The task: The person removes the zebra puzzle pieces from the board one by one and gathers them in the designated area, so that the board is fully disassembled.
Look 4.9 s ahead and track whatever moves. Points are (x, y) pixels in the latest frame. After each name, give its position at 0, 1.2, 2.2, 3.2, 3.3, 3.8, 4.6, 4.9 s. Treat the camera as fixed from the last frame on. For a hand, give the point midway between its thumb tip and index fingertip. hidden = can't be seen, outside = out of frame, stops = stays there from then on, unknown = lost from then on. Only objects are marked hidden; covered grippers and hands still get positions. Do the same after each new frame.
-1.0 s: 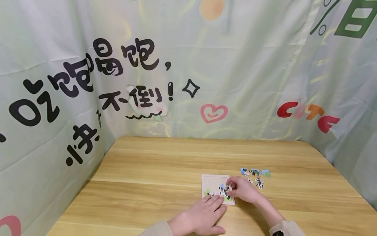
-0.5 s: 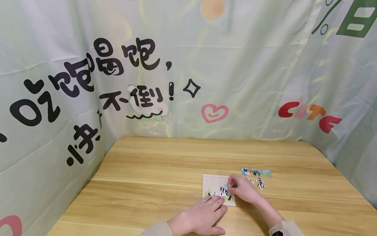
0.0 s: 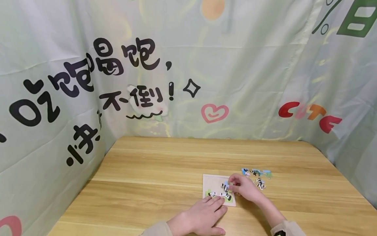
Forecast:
blue striped zebra puzzle piece: (226, 187) (274, 187) stops
left hand: (229, 222) (223, 219) (218, 219) stops
right hand: (232, 187) (282, 187) (280, 184) (229, 181) (224, 185) (217, 195) stops

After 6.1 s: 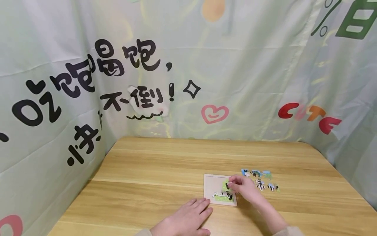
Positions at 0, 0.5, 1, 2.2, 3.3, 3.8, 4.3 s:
green corner puzzle piece with hoof: (227, 186) (252, 190) (251, 194) stops
right hand: (231, 186) (256, 190) (256, 194) (248, 188) (226, 199) stops

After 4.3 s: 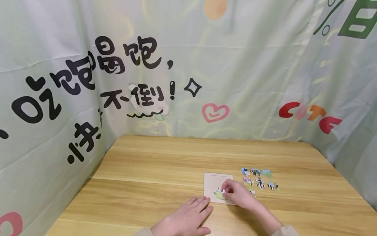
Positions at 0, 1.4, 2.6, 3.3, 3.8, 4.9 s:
green and white edge puzzle piece: (220, 193) (266, 198) stops
right hand: (226, 195) (272, 198) (268, 195) (240, 193) (233, 199) (241, 195)

